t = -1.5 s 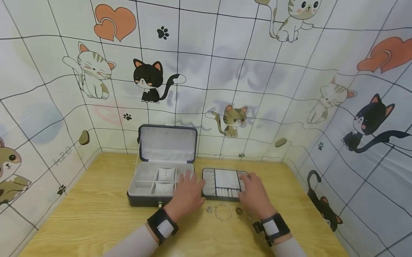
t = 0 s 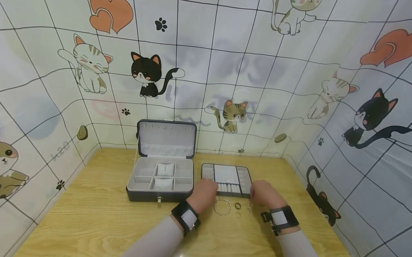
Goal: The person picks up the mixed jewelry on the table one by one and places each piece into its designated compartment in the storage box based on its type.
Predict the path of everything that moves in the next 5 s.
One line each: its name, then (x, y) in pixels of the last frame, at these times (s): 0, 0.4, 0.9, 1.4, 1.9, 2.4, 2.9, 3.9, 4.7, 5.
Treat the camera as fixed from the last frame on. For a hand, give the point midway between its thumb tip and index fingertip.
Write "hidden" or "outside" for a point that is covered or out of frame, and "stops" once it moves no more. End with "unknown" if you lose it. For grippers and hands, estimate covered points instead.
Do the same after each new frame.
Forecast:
small pearl drop earring: (248, 207) (248, 207) (248, 207) (247, 207) (248, 207) (245, 203) (241, 198) (236, 193) stops
right hand: (257, 201) (255, 202) (256, 202) (255, 201) (255, 203) (252, 202) (248, 199) (239, 193) (239, 190) (240, 189)

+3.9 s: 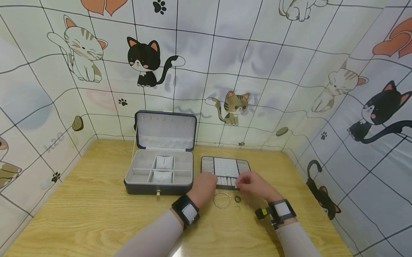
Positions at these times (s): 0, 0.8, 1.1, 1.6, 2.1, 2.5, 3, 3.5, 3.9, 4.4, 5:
small pearl drop earring: (236, 187) (236, 187) (236, 186) (236, 187) (235, 186) (237, 183) (237, 176) (239, 175) (238, 173) (236, 172) (234, 171)
right hand: (239, 187) (239, 184) (241, 183) (241, 182) (241, 180) (241, 178) (240, 177) (242, 174) (241, 173) (239, 171) (237, 170)

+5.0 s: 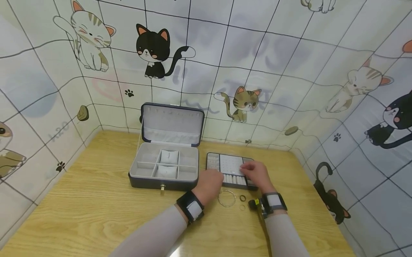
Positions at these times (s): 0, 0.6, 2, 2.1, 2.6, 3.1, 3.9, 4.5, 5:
right hand: (243, 168) (242, 171) (241, 171) (241, 171) (242, 171) (245, 167) (248, 168) (247, 182) (253, 193)

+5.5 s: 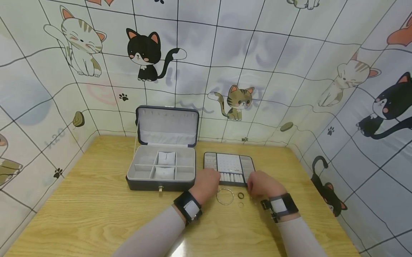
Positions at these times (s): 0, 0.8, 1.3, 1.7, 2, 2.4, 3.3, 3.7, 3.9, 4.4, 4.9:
small pearl drop earring: (251, 198) (252, 200) (252, 201) (250, 202) (246, 200) (241, 193) (234, 179) (236, 175) (239, 172) stops
right hand: (255, 195) (257, 195) (255, 197) (254, 197) (253, 197) (248, 191) (238, 175) (239, 171) (242, 168) stops

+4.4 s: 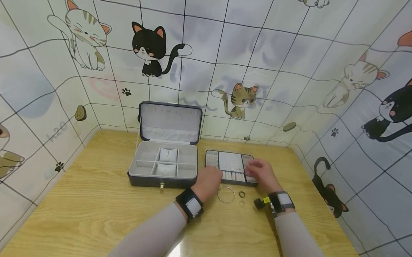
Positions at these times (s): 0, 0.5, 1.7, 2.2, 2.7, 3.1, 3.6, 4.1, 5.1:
small pearl drop earring: (245, 171) (244, 170) (240, 166) (239, 166) (238, 166) (237, 166) (237, 166) (238, 165) (241, 165)
right hand: (249, 165) (246, 165) (242, 165) (241, 165) (241, 165) (241, 165) (240, 165) (241, 164) (244, 162)

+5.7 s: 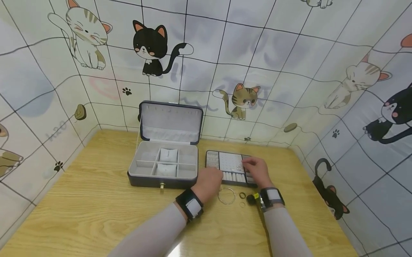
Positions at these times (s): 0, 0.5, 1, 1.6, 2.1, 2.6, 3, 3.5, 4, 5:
right hand: (245, 162) (247, 163) (247, 164) (253, 162) (248, 164) (242, 179) (244, 185) (247, 192) stops

